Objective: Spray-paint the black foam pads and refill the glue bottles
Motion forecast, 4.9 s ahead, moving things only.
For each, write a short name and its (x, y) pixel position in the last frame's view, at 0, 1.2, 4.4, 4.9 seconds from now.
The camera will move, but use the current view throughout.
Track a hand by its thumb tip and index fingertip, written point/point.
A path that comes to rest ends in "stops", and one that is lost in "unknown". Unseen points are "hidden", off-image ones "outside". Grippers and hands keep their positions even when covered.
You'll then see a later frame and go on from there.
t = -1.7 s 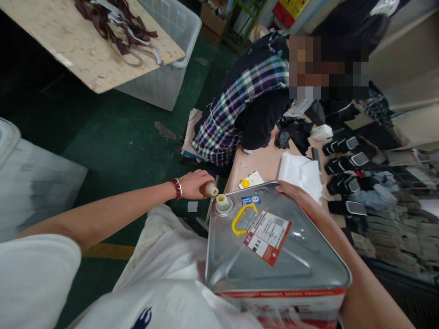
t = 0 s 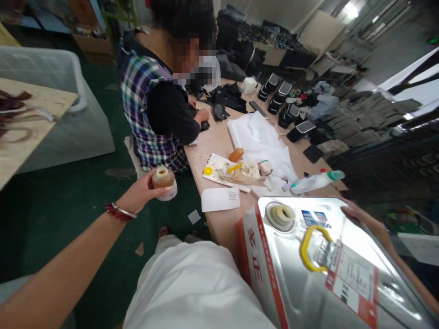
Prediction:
large red and white metal glue can: hidden (323, 240) (298, 236) (298, 236)
brownish glue bottle with white wrapped base: (164, 183) (221, 208) hidden hidden
yellow can cap: (208, 171) (208, 171) (347, 234) (340, 230)
left hand: (173, 187)/(170, 172) (235, 211)/(217, 194) unknown

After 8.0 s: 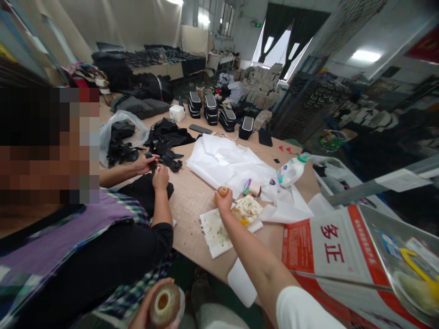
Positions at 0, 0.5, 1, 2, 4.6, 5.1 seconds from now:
brownish glue bottle with white wrapped base: hidden hidden outside hidden hidden (407, 133)
amber glue bottle: (222, 195) (214, 179) (236, 206) hidden hidden hidden
right hand: (221, 189)/(224, 188) (211, 174)/(217, 171) (227, 199)/(237, 189) unknown

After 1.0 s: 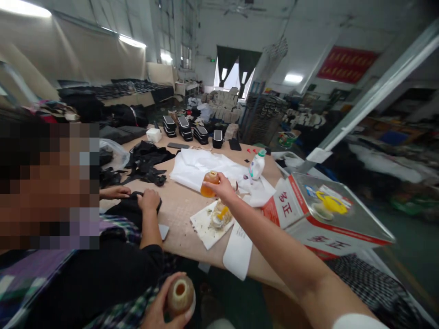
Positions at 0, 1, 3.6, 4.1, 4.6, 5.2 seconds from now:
brownish glue bottle with white wrapped base: (181, 297) outside hidden (326, 126) (301, 121) (283, 124)
amber glue bottle: (210, 184) hidden hidden hidden (291, 119) (266, 124)
left hand: (191, 309)/(185, 279) outside unknown

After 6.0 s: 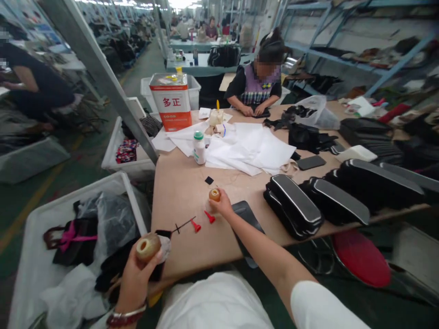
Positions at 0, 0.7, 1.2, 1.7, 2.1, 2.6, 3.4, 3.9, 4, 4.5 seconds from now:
brownish glue bottle with white wrapped base: (123, 283) (151, 238) (138, 241) (128, 253) (135, 250) (156, 247) (163, 230) (158, 225) (156, 224) (146, 221)
red nozzle cap: (196, 226) (196, 226) (196, 226) (188, 226) (200, 224) (204, 221) (187, 225) (160, 210) (155, 207) (134, 194)
right hand: (210, 200)/(215, 191) (209, 201)/(219, 188) (210, 212)/(211, 208) (185, 228)/(188, 229) (193, 225)/(197, 227) (203, 217)/(204, 220) (180, 229)/(181, 226) (151, 217)/(149, 212) (143, 215)/(144, 211) (114, 210)/(123, 198)

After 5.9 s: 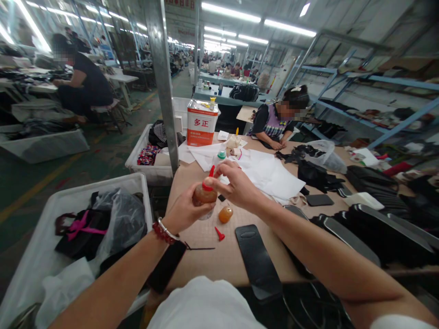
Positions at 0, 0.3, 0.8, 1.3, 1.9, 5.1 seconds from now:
brownish glue bottle with white wrapped base: (204, 199) (206, 209) (201, 207) (202, 213) (203, 215) hidden
red nozzle cap: (209, 180) (211, 186) (205, 187) (206, 197) (207, 197) hidden
small black square patch: (222, 197) hidden hidden hidden hidden (174, 223)
left hand: (216, 205)/(212, 190) (215, 218)/(216, 196) (214, 211)/(210, 200) (211, 217)/(210, 195) (212, 215)/(211, 196) unknown
right hand: (203, 181)/(212, 180) (209, 196)/(206, 196) (193, 193)/(207, 193) (207, 202)/(206, 205) (205, 204)/(211, 203) (174, 226)/(173, 233)

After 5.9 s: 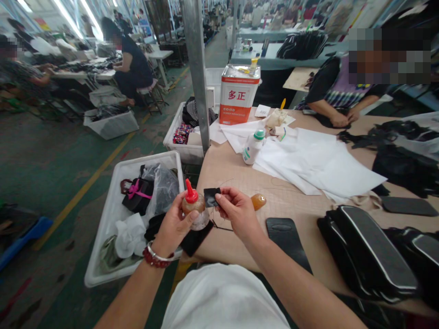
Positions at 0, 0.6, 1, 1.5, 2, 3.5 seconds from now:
brownish glue bottle with white wrapped base: (195, 211) (201, 208) (197, 205) (196, 199) (196, 196) hidden
red nozzle cap: (191, 192) (200, 190) (200, 190) (202, 190) (201, 185) hidden
left hand: (198, 210)/(192, 193) (209, 213)/(199, 191) (206, 210)/(195, 189) (204, 206)/(195, 187) (206, 204)/(195, 185) unknown
right hand: (215, 194)/(218, 195) (217, 191)/(219, 194) (215, 196)/(209, 194) (208, 199)/(202, 198) (213, 201)/(216, 202) (298, 254)/(296, 247)

